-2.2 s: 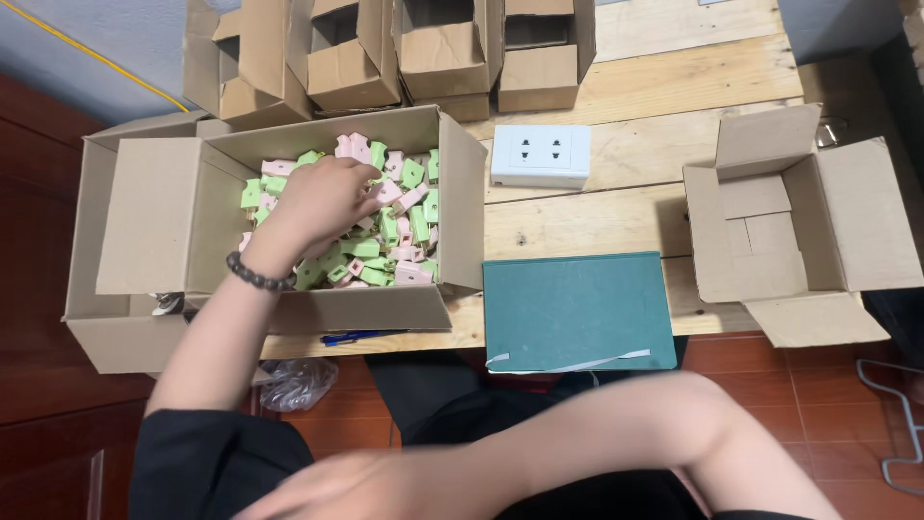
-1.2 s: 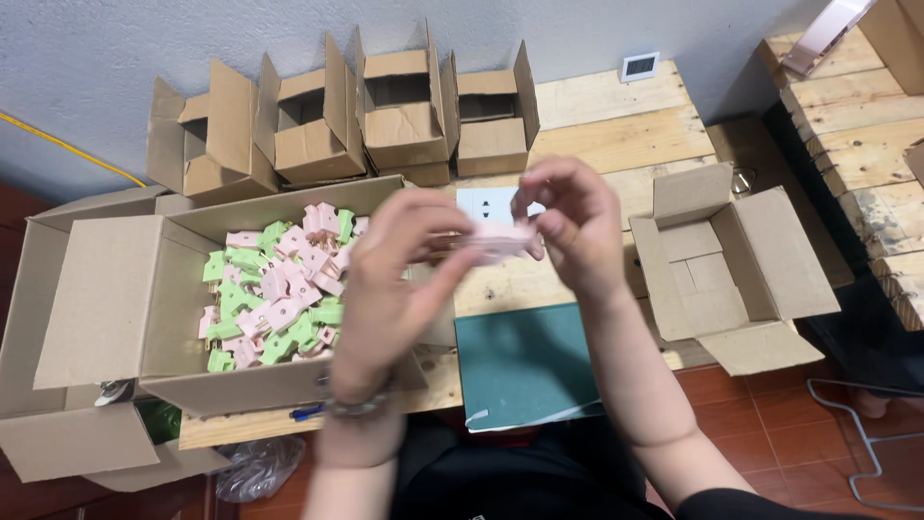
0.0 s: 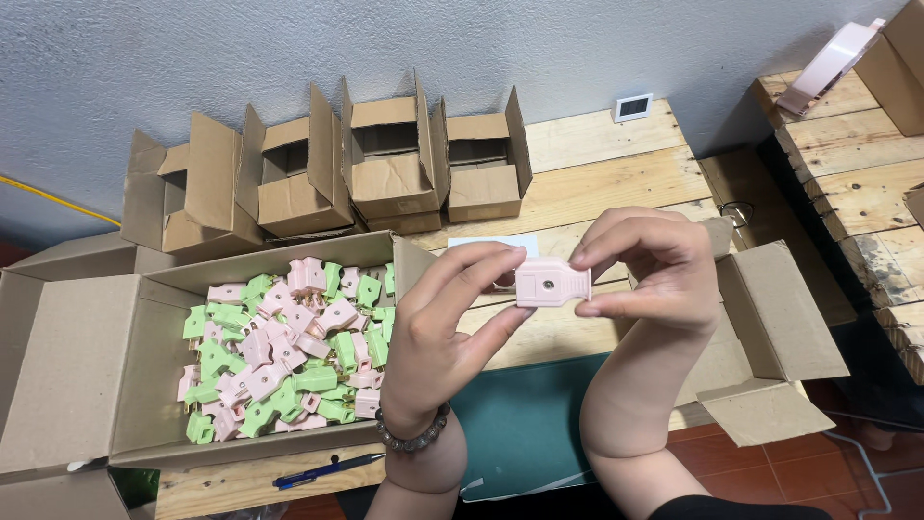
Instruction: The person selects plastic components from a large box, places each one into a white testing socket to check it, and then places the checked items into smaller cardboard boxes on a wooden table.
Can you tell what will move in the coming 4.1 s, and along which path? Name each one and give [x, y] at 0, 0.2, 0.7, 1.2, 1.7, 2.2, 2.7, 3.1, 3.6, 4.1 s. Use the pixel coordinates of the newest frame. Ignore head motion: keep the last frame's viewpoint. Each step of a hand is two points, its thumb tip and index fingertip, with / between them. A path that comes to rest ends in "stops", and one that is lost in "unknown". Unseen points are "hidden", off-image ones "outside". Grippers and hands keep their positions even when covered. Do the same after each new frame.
pink plastic plug: [552, 283] [561, 292] [565, 293] [564, 304] [568, 303] [553, 307] [554, 308] [551, 306] [553, 297] [546, 294]
left hand: [526, 304]/[520, 253] [539, 320]/[530, 261] [547, 312]/[546, 264] [559, 333]/[540, 290] [560, 323]/[552, 286] [555, 321]/[550, 289] [559, 331]/[548, 303] [557, 329]/[532, 301] [552, 320]/[530, 294] [525, 302]/[526, 269]
right hand: [577, 307]/[581, 261] [585, 324]/[590, 269] [582, 341]/[584, 289] [600, 301]/[569, 275] [613, 307]/[538, 280] [575, 307]/[515, 276] [578, 296]/[558, 281] [587, 313]/[577, 285] [586, 301]/[573, 274] [570, 312]/[566, 272]

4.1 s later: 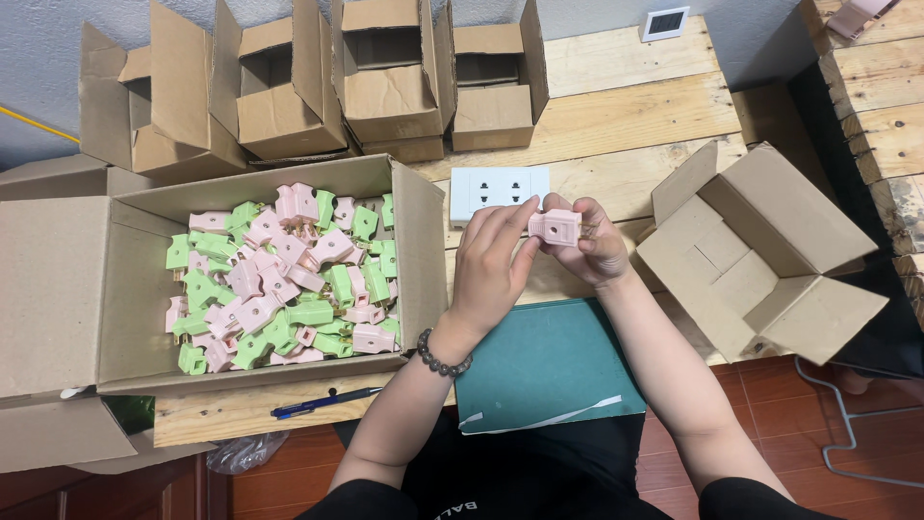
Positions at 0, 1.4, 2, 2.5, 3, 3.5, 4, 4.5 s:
left hand: [533, 236]/[537, 199] [559, 256]/[539, 222] [564, 257]/[538, 226] [560, 251]/[541, 223] [570, 257]/[535, 228] [553, 249]/[545, 215] [549, 248]/[539, 211] [559, 251]/[540, 212]
right hand: [579, 249]/[578, 206] [610, 225]/[563, 216] [591, 229]/[571, 236] [577, 239]/[548, 218] [574, 250]/[550, 214] [571, 256]/[563, 209] [587, 233]/[561, 203] [589, 228]/[558, 209]

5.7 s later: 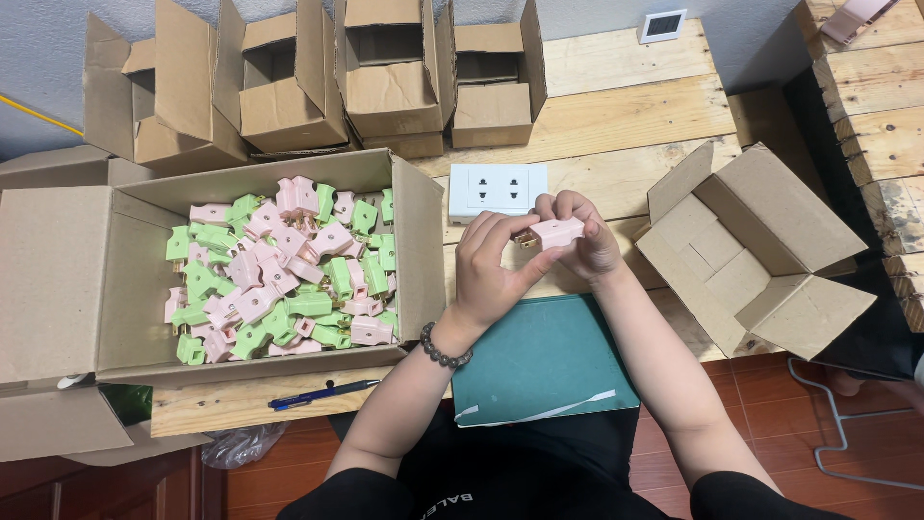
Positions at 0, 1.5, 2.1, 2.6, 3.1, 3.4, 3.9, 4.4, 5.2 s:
pink plastic plug: [557, 231] [549, 236] [542, 233] [545, 236] [546, 235] [547, 235] [536, 230] [504, 198] [510, 183]
left hand: [563, 249]/[537, 222] [560, 254]/[541, 221] [552, 246]/[546, 205] [564, 251]/[534, 213] [550, 246]/[544, 214] [552, 246]/[549, 215] [549, 249]/[523, 219] [506, 218]/[508, 178] [522, 188]/[524, 188]
right hand: [591, 225]/[565, 222] [571, 225]/[547, 222] [571, 248]/[545, 197] [574, 241]/[546, 215] [561, 241]/[532, 208] [564, 243]/[522, 218] [565, 193]/[549, 188] [516, 229]/[528, 158] [504, 234]/[512, 181]

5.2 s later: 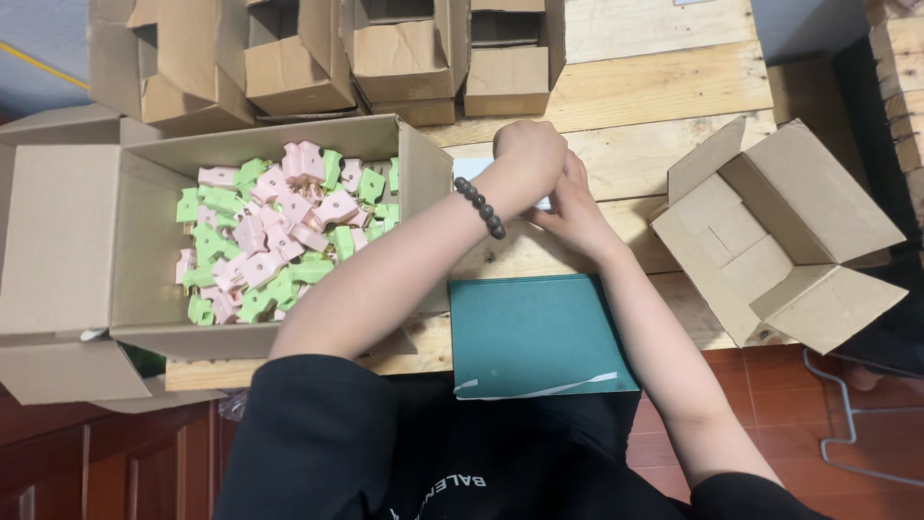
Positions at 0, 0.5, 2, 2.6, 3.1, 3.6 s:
pink plastic plug: [526, 158] [531, 150] [491, 188] [547, 216] [691, 295] [739, 191]
small open cardboard box with wide flaps: [770, 234] [770, 234] [770, 234] [770, 234] [770, 234] [764, 254]
left hand: [541, 166]/[543, 166] [541, 180]/[530, 148] [490, 191]/[488, 166] [554, 250]/[553, 203] [655, 326]/[665, 260] [680, 285]/[696, 246]
right hand: [519, 214]/[531, 159] [513, 214]/[527, 158] [508, 210]/[516, 160] [561, 218]/[548, 170] [711, 313]/[712, 279] [767, 209]/[756, 206]

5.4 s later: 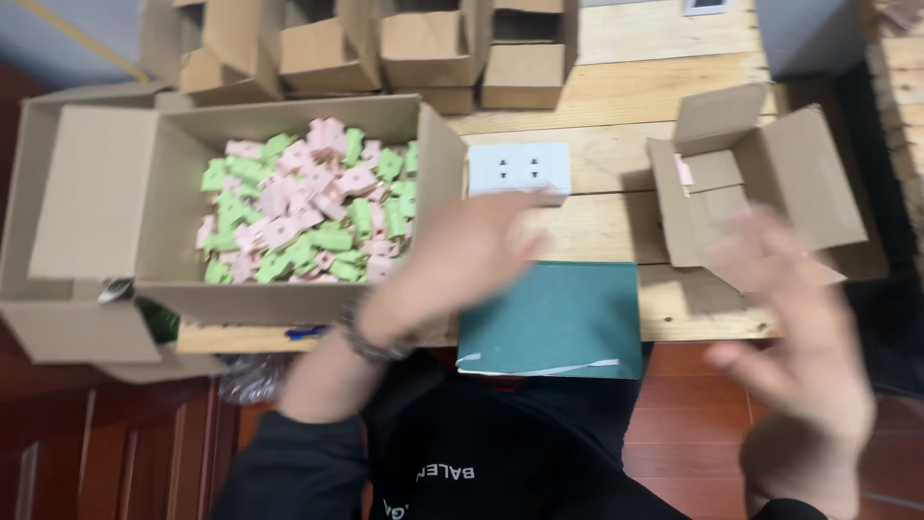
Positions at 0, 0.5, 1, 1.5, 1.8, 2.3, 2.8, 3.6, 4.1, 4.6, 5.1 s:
pink plastic plug: hidden [352, 176] [364, 134] [497, 195] [554, 201] [648, 155] [603, 120] [618, 134] [612, 126] [601, 112] [607, 117]
left hand: [555, 241]/[568, 184] [357, 193]/[331, 165] [366, 165]/[351, 136] [499, 228]/[492, 170] [553, 232]/[548, 174] [636, 199]/[638, 118] [594, 161]/[592, 73] [594, 136]/[619, 83] [601, 152]/[609, 74] [608, 132]/[615, 62] [607, 132]/[619, 56]

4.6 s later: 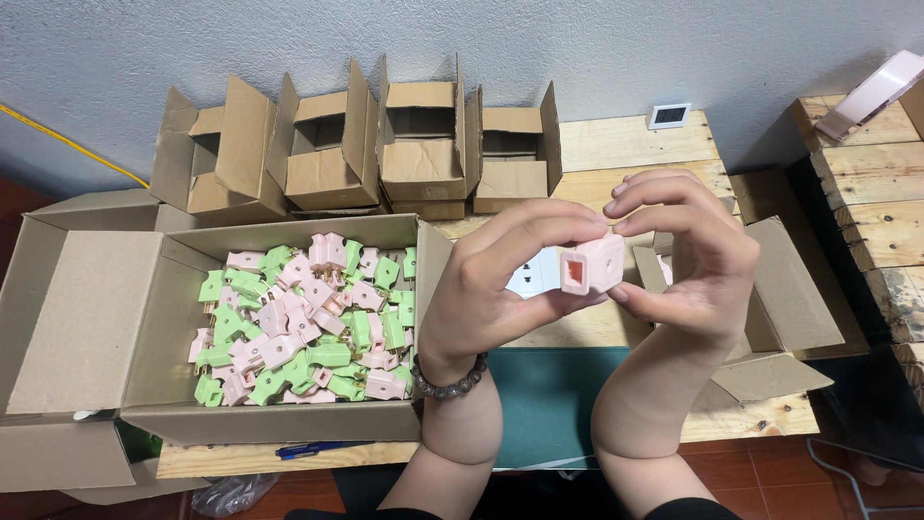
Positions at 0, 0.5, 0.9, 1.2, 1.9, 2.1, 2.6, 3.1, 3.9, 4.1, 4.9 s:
pink plastic plug: [592, 264] [598, 269] [609, 288] [575, 338] [576, 287] [574, 287] [580, 294] [575, 265] [563, 276] stops
teal notebook: [549, 407] [549, 407] [549, 407] [549, 407] [549, 407] [549, 407] [549, 407] [571, 402] [615, 406] stops
left hand: [602, 291]/[603, 234] [600, 285]/[606, 230] [613, 321]/[599, 263] [581, 361]/[575, 312] [570, 309]/[563, 270] [569, 307]/[559, 268] [573, 324]/[555, 278] [585, 471]/[589, 396] [551, 300]/[536, 256] [549, 301]/[540, 263] [354, 412]/[315, 370]
right hand: [609, 282]/[623, 236] [623, 296]/[633, 218] [630, 321]/[636, 271] [578, 371]/[584, 318] [566, 311]/[562, 252] [568, 308]/[559, 261] [582, 315]/[570, 271] [583, 283]/[565, 237] [565, 287]/[560, 245] [566, 290]/[555, 252] [578, 280]/[558, 256]

